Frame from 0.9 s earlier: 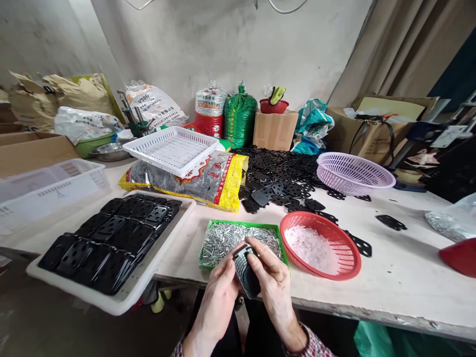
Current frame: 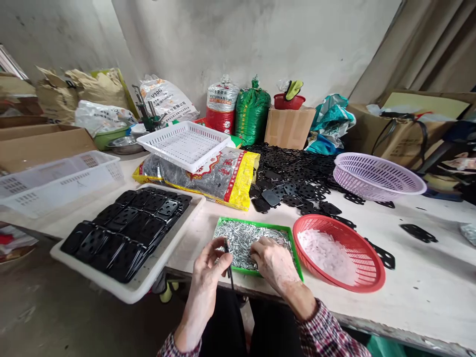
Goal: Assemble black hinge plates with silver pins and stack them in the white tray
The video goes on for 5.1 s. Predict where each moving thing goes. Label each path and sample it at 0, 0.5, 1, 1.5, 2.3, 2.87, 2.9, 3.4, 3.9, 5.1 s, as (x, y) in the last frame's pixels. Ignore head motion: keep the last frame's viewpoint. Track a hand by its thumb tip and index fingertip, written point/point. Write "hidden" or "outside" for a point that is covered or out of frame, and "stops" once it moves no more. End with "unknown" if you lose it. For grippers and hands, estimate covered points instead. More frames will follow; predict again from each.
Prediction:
black hinge plate assembly: (229, 264) (234, 271) (234, 269) (244, 268) (250, 260) (249, 261) (249, 261) (239, 271) (197, 265) (250, 256)
silver pin: hidden hidden hidden (254, 247) (263, 265) hidden hidden hidden hidden hidden
left hand: (230, 251)/(226, 239) (237, 257)/(231, 243) (237, 256)/(231, 242) (254, 263)/(244, 244) (260, 262)/(251, 240) (256, 264)/(250, 240) (257, 265)/(250, 241) (241, 265)/(250, 245) (194, 250)/(209, 232) (229, 241)/(237, 244)
right hand: (258, 252)/(254, 257) (259, 250)/(253, 256) (256, 252)/(251, 259) (259, 250)/(255, 247) (268, 260)/(257, 235) (264, 258)/(253, 239) (263, 259)/(253, 241) (245, 256)/(239, 252) (209, 242)/(196, 245) (259, 244)/(257, 248)

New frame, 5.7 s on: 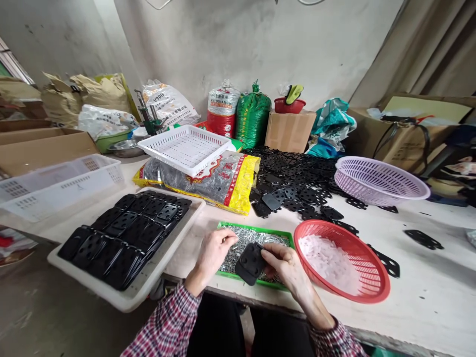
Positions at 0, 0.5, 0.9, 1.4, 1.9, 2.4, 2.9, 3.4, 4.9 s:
black hinge plate assembly: (251, 263) (244, 263) (249, 270) (251, 268) (252, 265) (263, 263) (256, 266) (254, 274) (251, 279)
silver pin: (239, 237) (251, 243) (256, 246) (264, 251) (267, 248) (274, 247) hidden hidden hidden
left hand: (238, 237)/(240, 244) (251, 241)/(252, 248) (255, 244)/(257, 250) (257, 262)/(259, 250) (257, 249)/(256, 236) (265, 243)/(267, 234) (254, 241)/(264, 239) (248, 240)/(263, 240) (241, 251)/(248, 248)
right hand: (260, 250)/(259, 256) (256, 248)/(253, 240) (258, 247)/(255, 252) (267, 249)/(264, 255) (271, 250)/(270, 252) (276, 250)/(274, 248) (272, 249)/(267, 248) (276, 255)/(272, 259) (260, 265)/(255, 243)

